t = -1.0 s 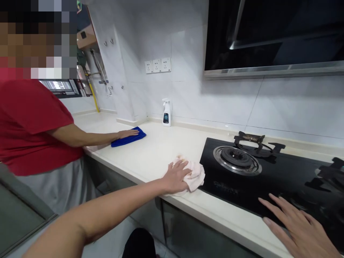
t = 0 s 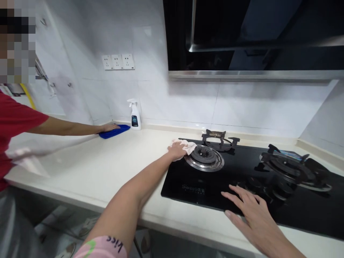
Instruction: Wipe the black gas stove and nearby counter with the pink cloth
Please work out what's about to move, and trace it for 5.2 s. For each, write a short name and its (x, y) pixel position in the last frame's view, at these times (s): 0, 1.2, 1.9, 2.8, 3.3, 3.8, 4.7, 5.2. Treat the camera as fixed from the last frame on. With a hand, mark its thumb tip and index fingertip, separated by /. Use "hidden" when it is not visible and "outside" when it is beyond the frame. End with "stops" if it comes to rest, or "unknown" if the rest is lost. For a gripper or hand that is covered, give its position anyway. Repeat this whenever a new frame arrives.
pink cloth: (184, 148) (222, 197) (219, 211) (340, 241) (180, 216) (274, 245) (290, 188) (236, 161)
left hand: (187, 153)/(186, 146) (198, 223)/(200, 201) (160, 191)/(162, 183) (162, 193)/(163, 184) (163, 191)/(162, 183) (162, 193)/(162, 185) stops
right hand: (227, 212)/(222, 196) (214, 201)/(213, 182) (211, 214)/(209, 208) (323, 229)/(329, 231) (160, 239)/(159, 224) (265, 255)/(263, 241) (275, 174)/(281, 181) (229, 160)/(226, 155)

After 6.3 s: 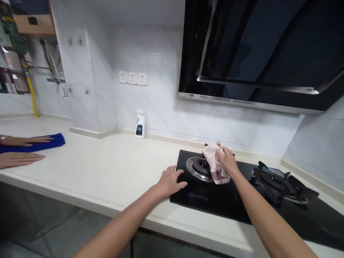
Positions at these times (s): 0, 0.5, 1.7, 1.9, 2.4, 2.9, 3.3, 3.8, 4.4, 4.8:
pink cloth: (216, 163) (212, 168) (214, 166) (193, 162) (207, 162) (211, 169) (215, 175) (211, 162) (204, 162) (204, 171)
left hand: (186, 185)/(182, 173) (193, 185)/(189, 177) stops
right hand: (216, 154)/(216, 150) (204, 158)/(205, 157) (212, 154)/(210, 151) (192, 162)/(189, 157) (197, 156)/(201, 154) unknown

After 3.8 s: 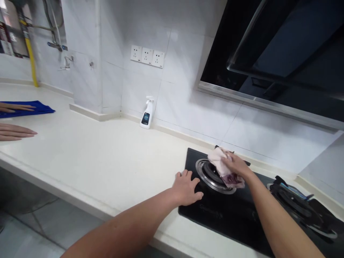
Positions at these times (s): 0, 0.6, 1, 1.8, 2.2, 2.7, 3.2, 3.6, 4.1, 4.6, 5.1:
pink cloth: (225, 168) (217, 167) (218, 178) (212, 175) (237, 195) (228, 176) (226, 187) (223, 201) (220, 206) (242, 186) (240, 192)
left hand: (205, 194)/(199, 182) (204, 194)/(199, 181) (204, 193)/(199, 181) (202, 194)/(200, 183) (203, 192)/(199, 181) (202, 193)/(199, 181) (203, 192)/(199, 180) (202, 192)/(199, 181) (198, 191)/(197, 176) stops
right hand: (222, 160)/(224, 155) (211, 165)/(208, 160) (211, 180)/(207, 173) (198, 172)/(199, 169) (227, 182)/(228, 181) (223, 162)/(223, 159) unknown

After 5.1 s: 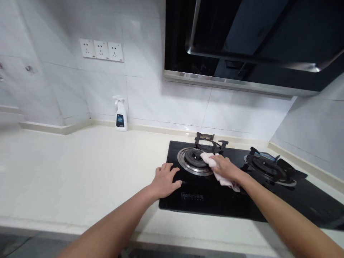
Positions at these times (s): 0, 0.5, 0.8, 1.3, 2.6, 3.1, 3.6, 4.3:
pink cloth: (220, 171) (237, 166) (221, 170) (196, 181) (221, 191) (273, 207) (248, 183) (238, 219)
left hand: (180, 182)/(179, 171) (181, 181)/(179, 171) (179, 176)/(179, 168) (174, 163)/(174, 158) (176, 165)/(175, 173) (177, 168)/(177, 171) (176, 169)/(176, 171) (177, 171)/(176, 172)
right hand: (212, 167)/(209, 158) (224, 162)/(226, 159) (210, 167)/(212, 166) (196, 183)/(190, 177) (225, 201)/(217, 193) (281, 210)/(277, 204) (252, 178)/(244, 171) (239, 212)/(238, 215)

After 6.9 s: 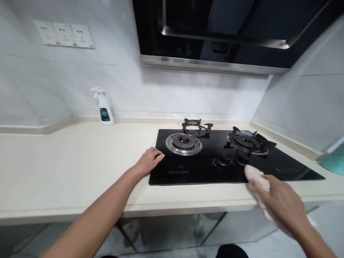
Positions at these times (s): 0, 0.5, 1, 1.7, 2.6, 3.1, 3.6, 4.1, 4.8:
pink cloth: (260, 186) (169, 203) (176, 191) (183, 178) (166, 207) (172, 199) (184, 174) (146, 182) (136, 189)
left hand: (164, 155)/(164, 156) (148, 173)/(152, 168) (125, 181)/(130, 180) (125, 180)/(128, 176) (117, 179)/(125, 177) (127, 181)/(130, 179) (121, 181)/(128, 181) (115, 181)/(119, 171) (160, 194)/(149, 177)
right hand: (253, 178)/(259, 177) (156, 201)/(162, 197) unknown

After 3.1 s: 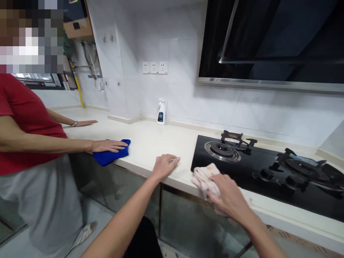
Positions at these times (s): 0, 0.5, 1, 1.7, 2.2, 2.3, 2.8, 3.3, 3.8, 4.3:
pink cloth: (209, 183) (221, 170) (188, 166) (182, 168) (172, 162) (171, 160) (212, 161) (181, 168) (155, 166) (186, 181)
left hand: (178, 158)/(178, 159) (175, 157)/(176, 161) (172, 155)/(173, 151) (199, 176)/(191, 164) (176, 169)/(175, 160) (173, 163)/(174, 157) (224, 170)/(219, 159) (181, 172)/(184, 165) (158, 170)/(155, 159) (191, 197)/(186, 173)
right hand: (212, 192)/(209, 183) (218, 166)/(216, 160) (184, 163)/(181, 157) (224, 176)/(222, 170) (227, 183)/(226, 175) (227, 183)/(226, 174) (229, 181)/(226, 174) (230, 183)/(226, 175) stops

